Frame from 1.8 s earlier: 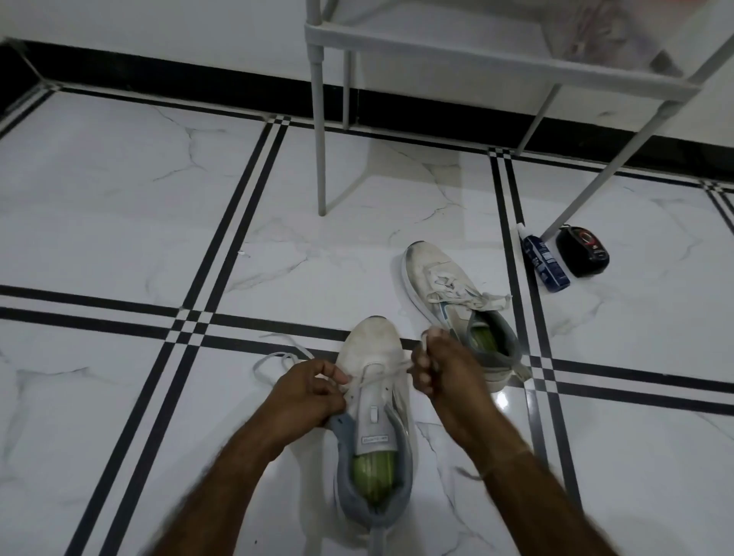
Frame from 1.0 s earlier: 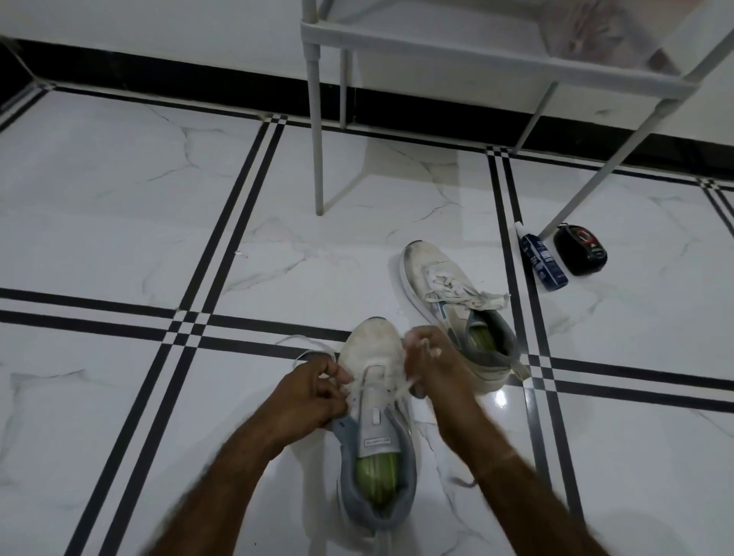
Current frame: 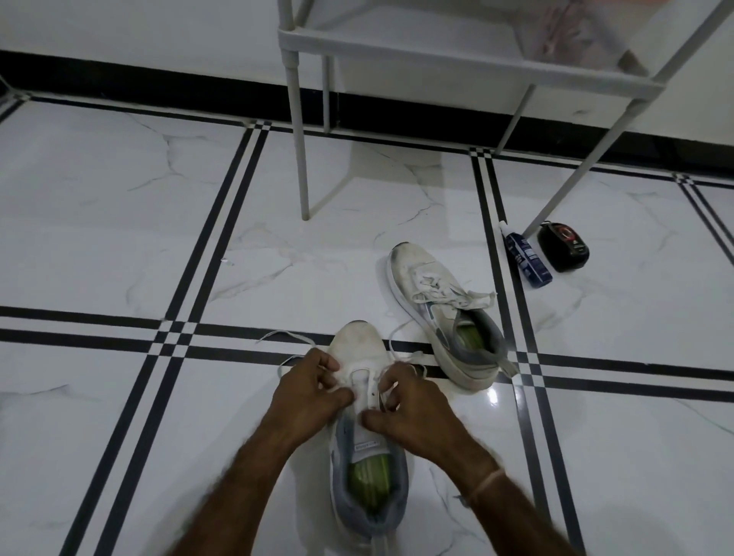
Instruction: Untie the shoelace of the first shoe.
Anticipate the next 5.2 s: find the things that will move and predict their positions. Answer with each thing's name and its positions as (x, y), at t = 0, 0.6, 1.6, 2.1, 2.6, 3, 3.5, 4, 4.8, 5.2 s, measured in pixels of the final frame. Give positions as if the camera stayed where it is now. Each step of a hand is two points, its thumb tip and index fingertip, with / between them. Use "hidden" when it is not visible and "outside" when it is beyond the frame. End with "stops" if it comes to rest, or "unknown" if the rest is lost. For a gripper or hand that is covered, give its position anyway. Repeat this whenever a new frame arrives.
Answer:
white shoelace: (384, 367) (374, 367) (368, 368) (375, 377) (382, 375) (392, 365) (390, 361) (357, 329) (368, 372) (376, 377)
left hand: (356, 396)/(339, 372) (339, 403)/(338, 376) (338, 407)/(338, 385) (334, 410)/(333, 388) (338, 408)/(336, 386) (333, 409)/(331, 381) (329, 406)/(327, 380) (382, 399)/(354, 391) (372, 417)/(354, 404) (375, 418)/(357, 412)
right hand: (359, 418)/(381, 394) (356, 397)/(358, 389) (377, 345)/(374, 360) (379, 349)/(384, 364) (387, 351)/(389, 349) (408, 337)/(401, 352) (405, 343)/(398, 349) (381, 340)/(372, 330) (390, 374)/(391, 376) (374, 383)/(383, 379)

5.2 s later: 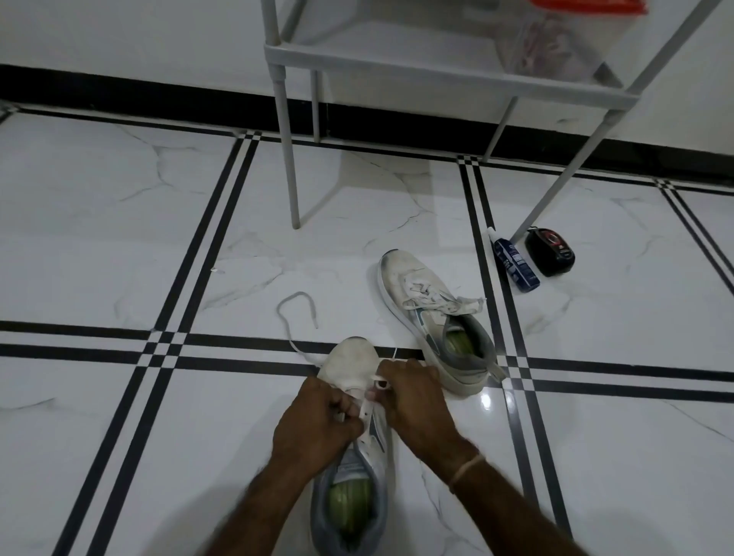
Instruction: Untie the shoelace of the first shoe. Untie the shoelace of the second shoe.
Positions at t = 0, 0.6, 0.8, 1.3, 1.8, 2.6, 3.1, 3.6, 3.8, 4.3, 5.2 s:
white sneaker with green insole: (352, 445) (353, 443) (352, 443) (352, 443) (341, 426) (330, 395) (330, 395) (330, 395) (330, 395) (330, 395) (333, 423)
white shoelace: (367, 384) (373, 384) (407, 393) (392, 373) (414, 386) (420, 370) (444, 370) (504, 368) (497, 394) (580, 411) (563, 412)
left hand: (366, 426)/(349, 420) (365, 420)/(351, 418) (363, 418)/(349, 419) (362, 420)/(351, 422) (348, 397)/(335, 385) (402, 315)/(446, 338) (436, 327)/(436, 356) (443, 358)/(449, 378) (485, 376)/(492, 391) (579, 421)/(571, 404) (346, 386)/(317, 387)
right hand: (365, 390)/(375, 386) (374, 400)/(381, 391) (415, 338)/(399, 362) (379, 365)/(386, 377) (423, 324)/(418, 336) (418, 329)/(417, 335) (427, 346)/(414, 328) (539, 321)/(519, 336) (524, 349)/(486, 356) (620, 380)/(574, 382) (339, 443)/(350, 390)

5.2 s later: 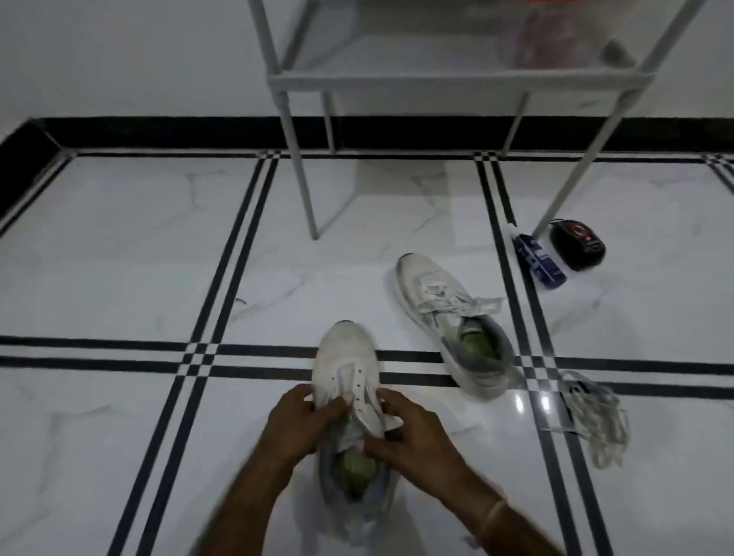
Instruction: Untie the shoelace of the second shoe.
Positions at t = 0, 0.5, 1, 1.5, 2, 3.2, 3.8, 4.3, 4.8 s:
white sneaker with green insole: (352, 426) (328, 344) stops
white sneaker with green insole: (455, 324) (455, 324) (445, 349) (430, 372) (432, 387) (431, 394) (447, 399) (439, 401) (445, 414)
white shoelace: (454, 303) (454, 303) (454, 303) (436, 353) (433, 361) (433, 357) (441, 365) (439, 369) (437, 372)
left hand: (358, 390)/(334, 392) (333, 305)/(312, 297) (450, 361)/(415, 328) (423, 380)/(418, 368) (424, 370)/(419, 381) (403, 352)/(412, 358) (434, 413)/(445, 383) (419, 358)/(403, 350) (446, 411)/(437, 401)
right hand: (354, 446)/(365, 394) (351, 345)/(363, 316) (447, 366)/(477, 338) (452, 358)/(455, 383) (453, 352)/(443, 350) (445, 376)/(442, 379) (467, 361)/(461, 347) (451, 400)/(459, 396) (447, 366)/(449, 362)

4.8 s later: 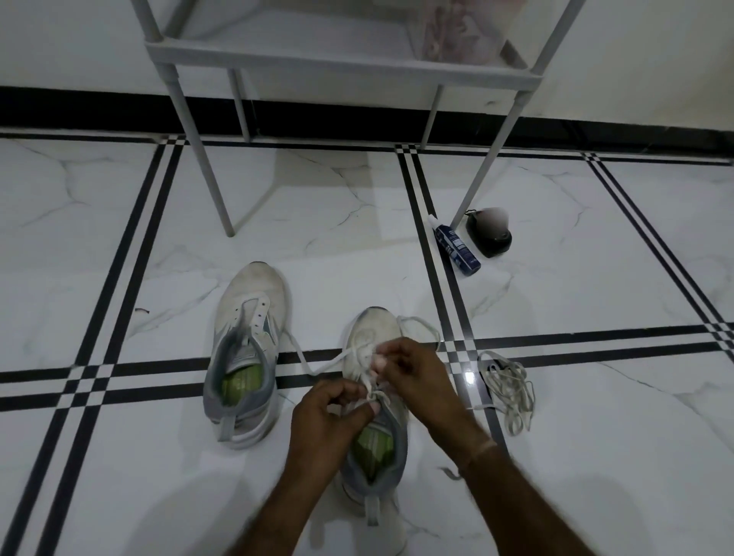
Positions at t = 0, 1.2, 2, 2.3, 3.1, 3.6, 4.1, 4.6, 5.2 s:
white sneaker with green insole: (374, 410) (365, 407) (366, 407) (366, 408) (362, 406) stops
left hand: (376, 406)/(366, 399) (274, 326)/(265, 316) (349, 404)/(353, 378) (357, 404)/(370, 377) (351, 356)/(355, 374) (375, 379)/(366, 391) (373, 387)/(364, 393) (372, 394)/(358, 394) (360, 412)/(340, 390)
right hand: (375, 362)/(377, 357) (455, 329)/(454, 322) (377, 406)/(391, 387) (382, 405)/(400, 385) (381, 402)/(400, 392) (383, 404)/(404, 393) (382, 404)/(402, 393) (380, 403)/(397, 393) (374, 404)/(364, 383)

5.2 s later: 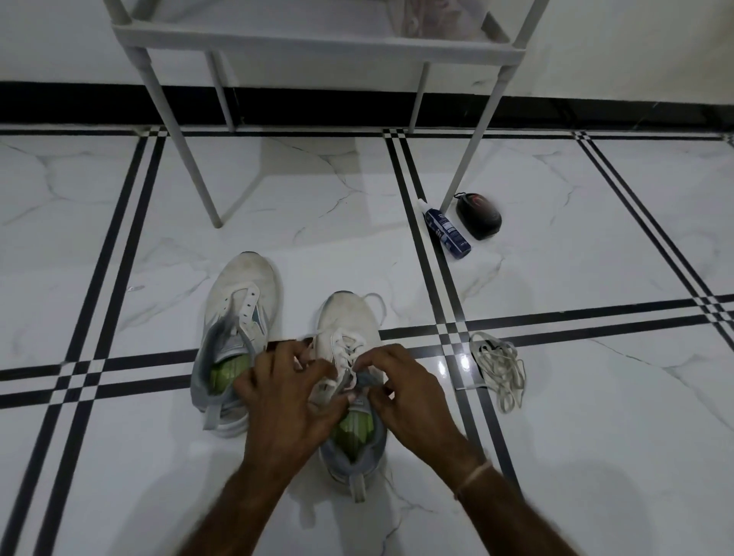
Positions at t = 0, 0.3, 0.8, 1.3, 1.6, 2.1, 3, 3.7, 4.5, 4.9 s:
white shoelace: (344, 359) (343, 353) (346, 355) (346, 358) (349, 362) (350, 353) (356, 352) (363, 350) (362, 354) (356, 353)
left hand: (351, 395)/(331, 375) (340, 380)/(327, 374) (328, 381)/(328, 379) (330, 378)/(332, 380) (331, 380)/(334, 383) (330, 382)/(332, 381) (349, 373)/(360, 353) (371, 371)/(358, 370) (348, 329)/(349, 345) (357, 344)/(353, 358)
right hand: (365, 388)/(355, 367) (342, 391)/(341, 377) (340, 390)/(348, 384) (339, 388)/(348, 384) (394, 334)/(392, 351) (384, 335)/(381, 348) (369, 370)/(375, 374) (381, 362)/(385, 378) (381, 365)/(391, 381) (383, 368)/(391, 380)

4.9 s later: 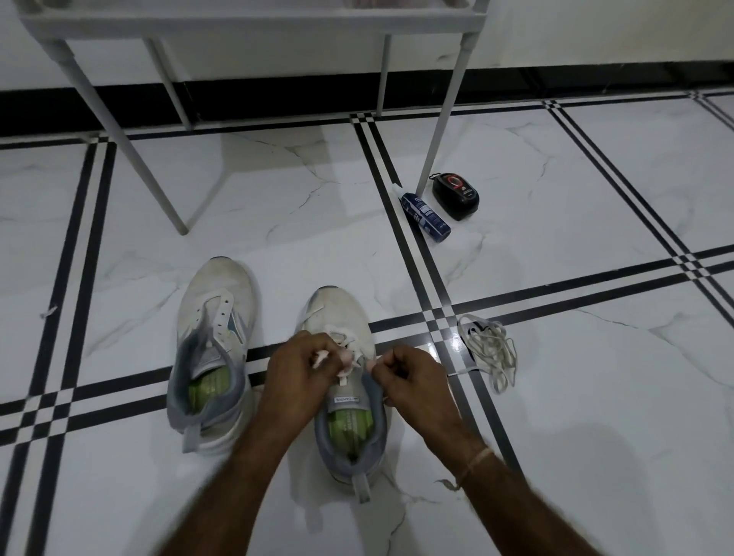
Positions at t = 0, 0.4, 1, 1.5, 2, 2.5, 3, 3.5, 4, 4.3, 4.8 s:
white sneaker with green insole: (345, 389) (346, 389) (350, 396) (353, 403) (353, 397) (355, 398) (353, 396) (355, 399) (349, 401) stops
left hand: (340, 342)/(337, 357) (332, 356)/(307, 334) (325, 375)/(326, 380) (328, 382)/(330, 387) (323, 380)/(326, 386) (326, 382)/(330, 391) (322, 378)/(327, 389) (344, 375)/(354, 357) (343, 370)/(348, 361) (360, 368)/(347, 362) (321, 359)/(326, 359)
right hand: (370, 363)/(380, 375) (367, 363)/(365, 353) (341, 365)/(361, 366) (340, 387)/(350, 383) (332, 385)/(343, 392) (343, 364)/(352, 373) (370, 336)/(368, 357) (353, 386)/(371, 372) (351, 384)/(363, 385) (360, 372)/(368, 380) (370, 367)/(377, 379)

